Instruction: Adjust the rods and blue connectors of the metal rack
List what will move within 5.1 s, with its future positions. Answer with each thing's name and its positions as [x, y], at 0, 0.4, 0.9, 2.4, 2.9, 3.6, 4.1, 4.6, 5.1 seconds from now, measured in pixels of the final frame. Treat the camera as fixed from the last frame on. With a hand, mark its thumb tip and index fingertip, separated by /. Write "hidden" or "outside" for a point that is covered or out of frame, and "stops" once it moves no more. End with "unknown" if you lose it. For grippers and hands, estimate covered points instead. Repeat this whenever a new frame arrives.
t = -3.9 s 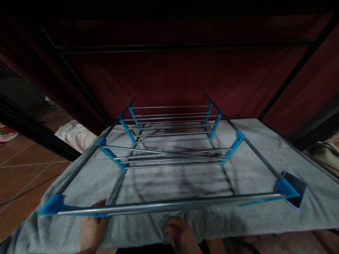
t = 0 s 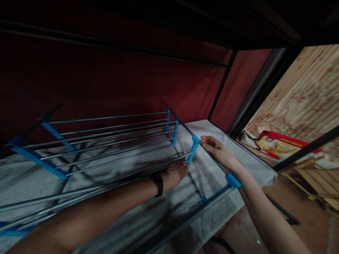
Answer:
metal rack with blue connectors: [130, 168] [130, 168] [130, 164] [130, 164] [126, 169] [140, 171] stops
silver metal rod: [120, 177] [123, 172] [128, 164] hidden [126, 175] [128, 178] [137, 176] [129, 170] [136, 162]
right hand: [202, 143]/[201, 139] [199, 144]/[195, 137] [198, 143]/[193, 137] [196, 146]/[191, 136] [194, 147]/[191, 145] [196, 148]/[194, 145] [197, 148]/[196, 145] unknown

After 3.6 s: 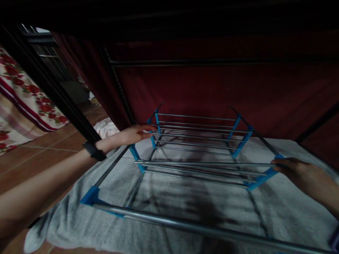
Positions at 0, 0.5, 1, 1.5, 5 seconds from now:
silver metal rod: [199, 164] [200, 166] [197, 158] [198, 155] [194, 154]
left hand: [154, 137]/[158, 134] [144, 168]/[149, 168] [140, 153]/[143, 152] [142, 150]/[145, 141] [138, 136]/[143, 141]

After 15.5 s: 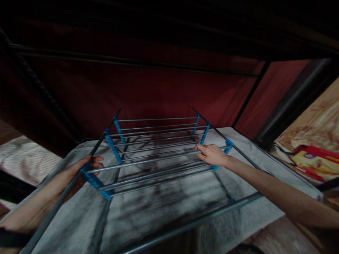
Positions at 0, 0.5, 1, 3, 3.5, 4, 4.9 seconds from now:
silver metal rod: hidden hidden [160, 174] [160, 174] [160, 174] [164, 175] [167, 175]
right hand: [198, 154]/[196, 151] [198, 158]/[191, 147] [183, 181]/[173, 178] [149, 202]/[141, 201] [148, 206]/[143, 207] [125, 188]/[124, 187] [112, 192]/[108, 189]

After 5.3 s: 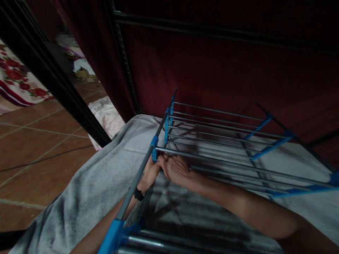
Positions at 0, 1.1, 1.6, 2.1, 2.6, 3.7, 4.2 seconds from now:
silver metal rod: [218, 176] [218, 176] [218, 175] [219, 174] [219, 174] [219, 174] [226, 176]
right hand: [162, 163]/[160, 164] [162, 162]/[159, 163] [161, 162]/[158, 162] [159, 162]/[158, 158] [165, 162]/[164, 160] [162, 164]/[160, 155] [210, 217]/[207, 215]

